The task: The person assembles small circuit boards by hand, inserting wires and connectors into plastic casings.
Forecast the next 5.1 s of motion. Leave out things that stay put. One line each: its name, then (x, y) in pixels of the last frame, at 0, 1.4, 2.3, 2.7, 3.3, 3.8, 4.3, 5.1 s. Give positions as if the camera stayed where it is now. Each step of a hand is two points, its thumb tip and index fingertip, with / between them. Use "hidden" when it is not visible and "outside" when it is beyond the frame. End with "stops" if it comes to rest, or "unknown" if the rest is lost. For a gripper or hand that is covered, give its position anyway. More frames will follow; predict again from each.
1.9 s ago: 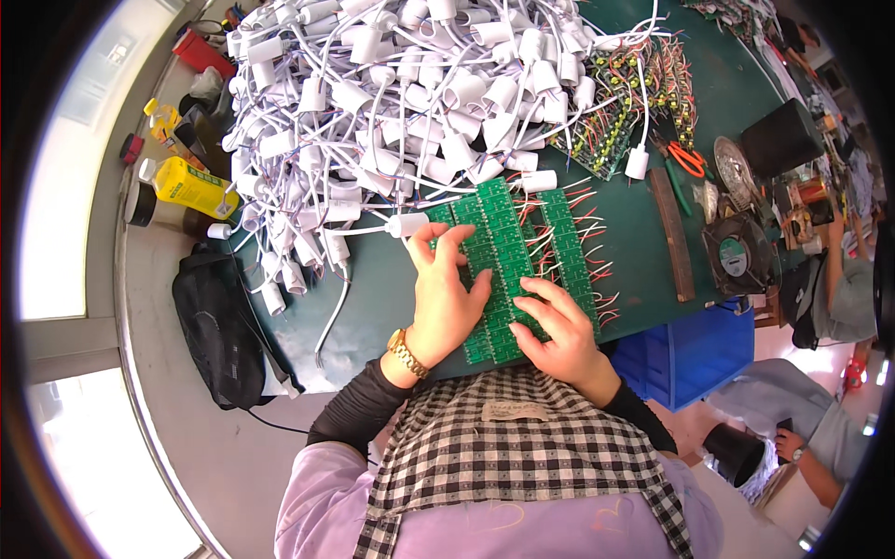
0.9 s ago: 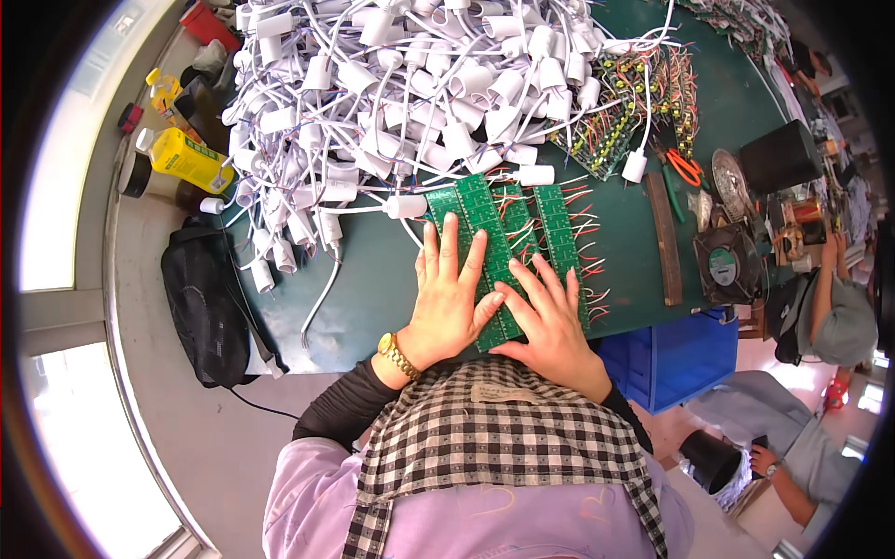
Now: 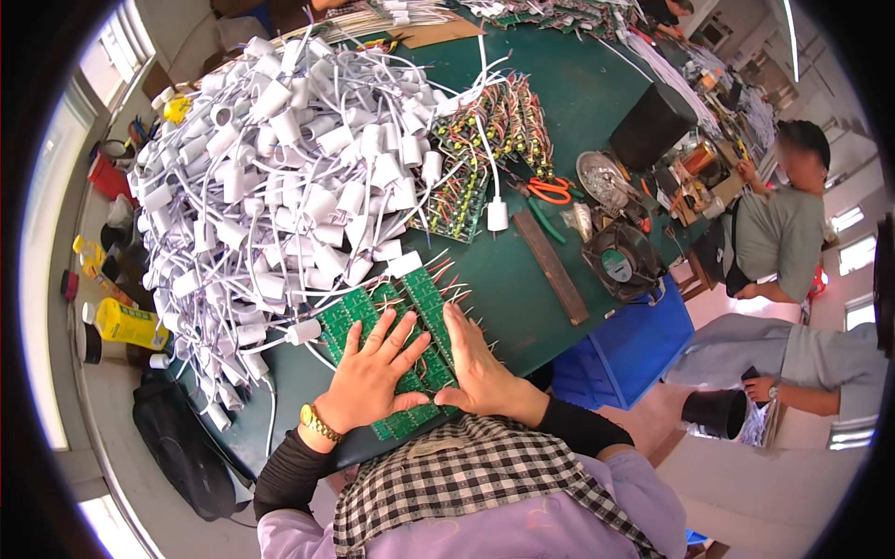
green circuit board strip with wires: (387, 356) (391, 390) stops
green circuit board strip with wires: hidden (529, 124) (576, 104) (588, 119) (414, 240) (475, 240) (457, 242) (367, 272)
green circuit board strip with wires: hidden (501, 132) (542, 117) (482, 128) (253, 333) (343, 358) (197, 265) (197, 265)
green circuit board strip with wires: hidden (512, 128) (555, 110) (525, 124) (269, 344) (357, 342) (205, 265) (205, 265)
left hand: (430, 401)/(428, 337) (428, 322)/(437, 286) (405, 309)/(418, 279) (378, 265)/(414, 214) (343, 280)/(346, 234) (377, 275)/(350, 242) (237, 198)/(166, 195) (355, 249)/(370, 240)
right hand: (436, 400)/(454, 312) (543, 128)/(546, 103) (590, 95)/(590, 92) (603, 205)/(597, 107) (403, 296)/(407, 204) (391, 252)/(393, 225) (485, 200)/(429, 220) (355, 259)/(364, 217)

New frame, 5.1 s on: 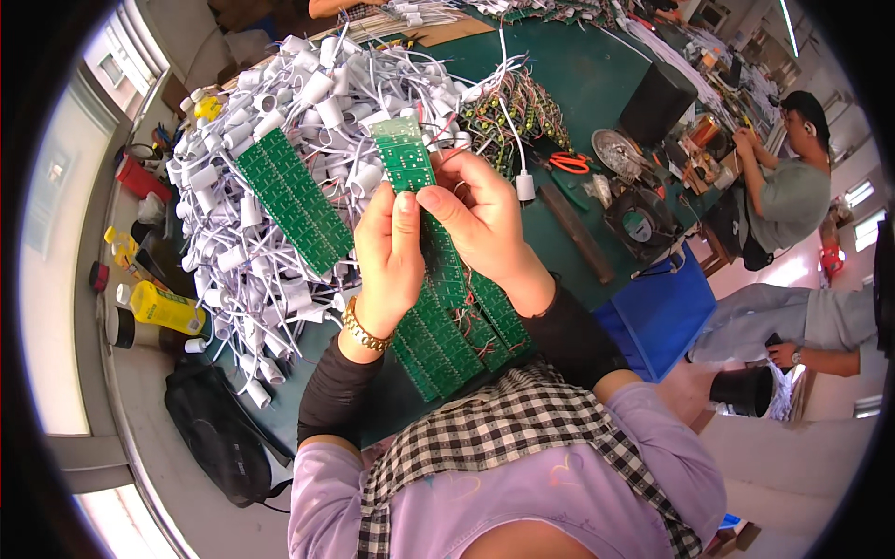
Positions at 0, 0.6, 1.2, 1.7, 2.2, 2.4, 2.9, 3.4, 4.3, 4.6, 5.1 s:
green circuit board strip with wires: (422, 217) (336, 225) (414, 238) (424, 238) (426, 250) (396, 243) (361, 223) (297, 230) (307, 220) (328, 208) (350, 200)
left hand: (411, 198)/(423, 192) (301, 173)/(330, 172) (412, 202)/(423, 196) (422, 203)/(426, 209) (418, 213)/(429, 213) (371, 192)/(388, 198) (331, 186)/(342, 196) (249, 219)/(278, 201) (313, 246)/(361, 226) (330, 228)/(366, 225) (337, 216)/(372, 198)
right hand: (415, 200)/(419, 169) (479, 177)/(465, 159) (430, 137)/(421, 137) (465, 150)/(463, 137) (505, 168)/(494, 152) (550, 183)/(548, 162) (401, 233)/(390, 212) (377, 293)/(364, 253) (412, 253)/(413, 216) (490, 223)/(515, 151) (411, 249)/(417, 231)

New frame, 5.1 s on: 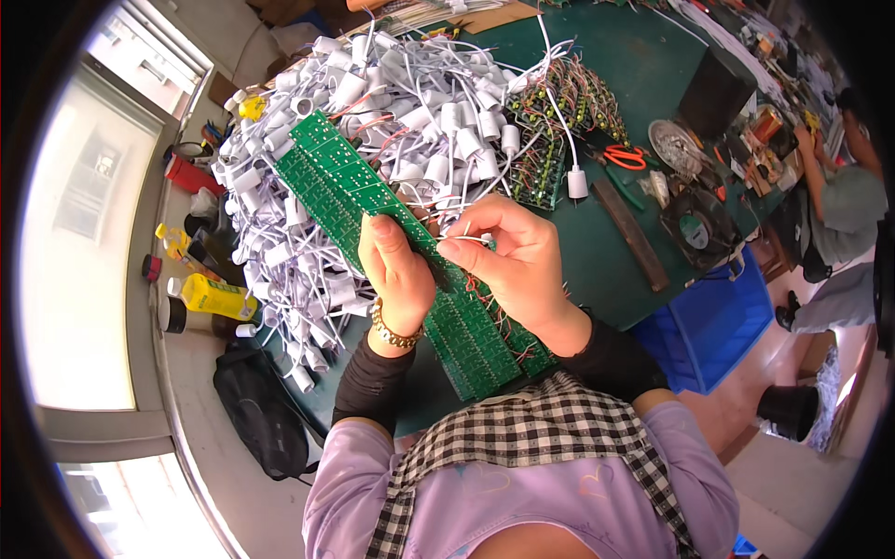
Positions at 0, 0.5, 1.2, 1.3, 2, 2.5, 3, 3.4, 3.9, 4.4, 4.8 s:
green circuit board strip with wires: (380, 207) (363, 205) (411, 186) (395, 188) (429, 180) (429, 197) (418, 189) (452, 194) (418, 194) (420, 200) (445, 201)
left hand: (367, 224)/(407, 201) (337, 211)/(388, 189) (422, 206)/(420, 176) (405, 203)/(408, 180) (437, 209)/(428, 188) (432, 208)/(431, 184) (423, 201)/(417, 184) (470, 214)/(438, 189) (430, 210)/(424, 194) (431, 227)/(400, 195) (475, 241)/(426, 193)
right hand: (443, 257)/(449, 239) (432, 274)/(436, 222) (528, 221)/(526, 207) (550, 212)/(558, 172) (482, 277)/(477, 254) (561, 267)/(554, 257) (466, 307)/(454, 273) (528, 281)/(515, 276) (482, 311)/(486, 248) (560, 236)/(547, 229) (519, 291)/(537, 162)

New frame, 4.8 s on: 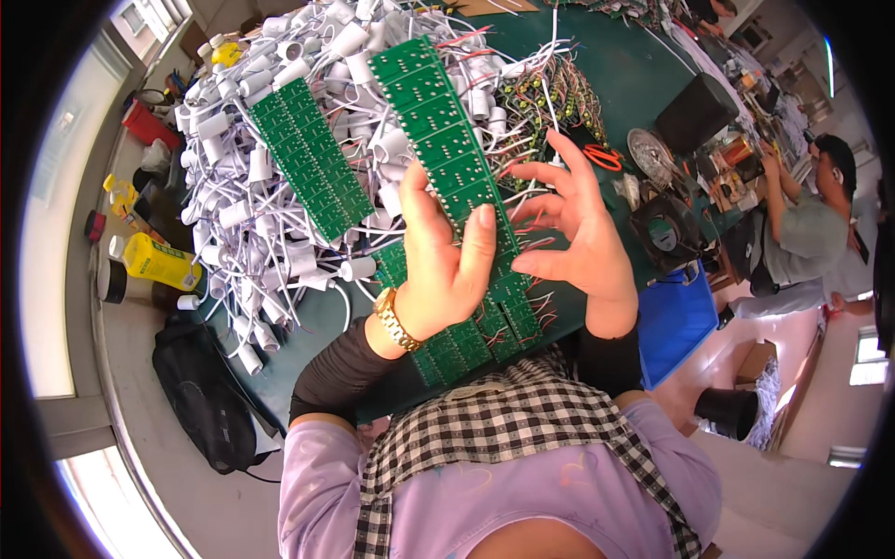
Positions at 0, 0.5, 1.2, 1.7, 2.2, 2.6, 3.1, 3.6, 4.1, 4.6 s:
green circuit board strip with wires: (454, 165) (530, 235) (479, 286) (484, 283) (477, 276) (481, 297) stops
green circuit board strip with wires: (298, 165) (304, 163) (298, 167) (197, 219) (256, 222) (263, 157) (379, 140) (398, 155) (352, 142) (364, 194)
green circuit board strip with wires: (326, 152) (330, 149) (323, 150) (235, 174) (278, 182) (300, 133) (437, 129) (454, 146) (417, 146) (444, 213)
left hand: (482, 211)/(435, 153) (276, 122)/(268, 130) (283, 123)/(292, 138) (144, 183)/(149, 159) (148, 185)/(157, 155) (193, 125)/(208, 106) (384, 137)/(390, 101) (422, 167)/(419, 148) (392, 154)/(393, 133) (386, 157)/(391, 160)
right hand: (519, 268)/(545, 144) (540, 259)/(536, 224) (489, 292)/(497, 255) (501, 278)/(507, 250) (445, 341)/(437, 268) (450, 322)/(436, 262) (429, 182)/(426, 152) (418, 184)/(411, 165) (402, 185)/(407, 158) (435, 229)/(441, 218)

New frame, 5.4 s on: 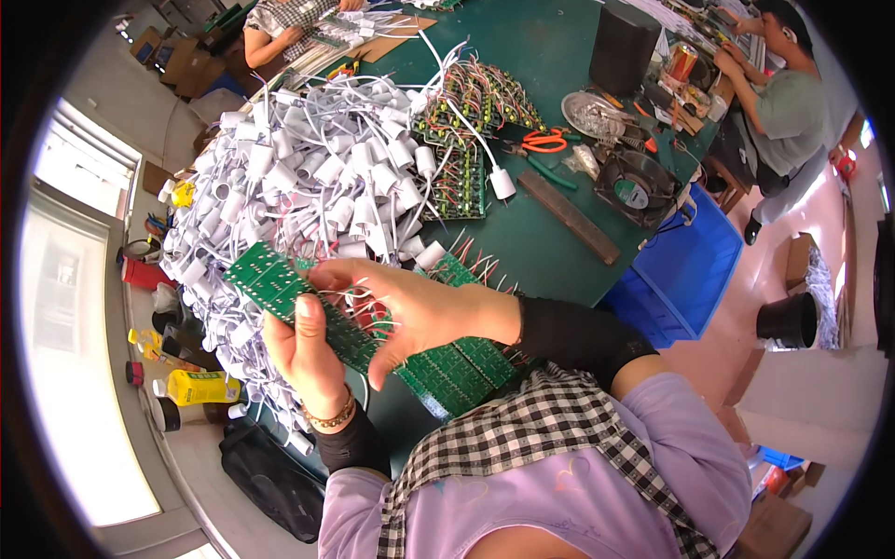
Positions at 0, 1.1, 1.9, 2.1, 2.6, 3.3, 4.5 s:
green circuit board strip with wires: (315, 310) (455, 365) (541, 441) (532, 451) (488, 466) (440, 432) (398, 426)
left hand: (297, 300)/(306, 278) (360, 306)/(370, 271) (546, 451)/(549, 440) (540, 465)/(548, 448) (502, 468)/(526, 442) (463, 417)/(486, 425) (428, 426)/(445, 417)
right hand: (373, 382)/(319, 268) (476, 428)/(481, 352) (559, 466)/(556, 452) (555, 481)/(558, 462) (541, 486)/(550, 471) (587, 416)/(598, 370) (434, 357)/(438, 331)

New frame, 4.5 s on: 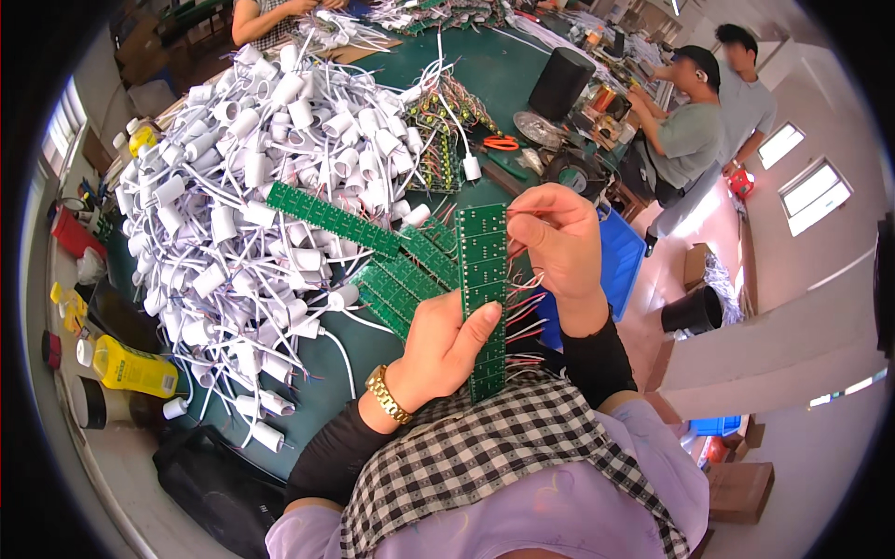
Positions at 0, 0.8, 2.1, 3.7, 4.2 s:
green circuit board strip with wires: (438, 263) hidden (446, 278) (460, 281) (460, 281)
green circuit board strip with wires: (484, 296) (433, 250) (469, 258) (469, 228) (469, 228)
green circuit board strip with wires: (334, 218) (334, 218) (334, 218) (361, 195) (409, 202)
left hand: (497, 308)/(493, 317) (438, 268)/(444, 262) (472, 336)/(473, 281) (322, 187)/(273, 171) (407, 205)/(342, 154)
right hand: (512, 225)/(511, 207) (448, 243)/(442, 232) (494, 287)/(485, 260) (506, 232)/(494, 214) (420, 217)/(395, 174)

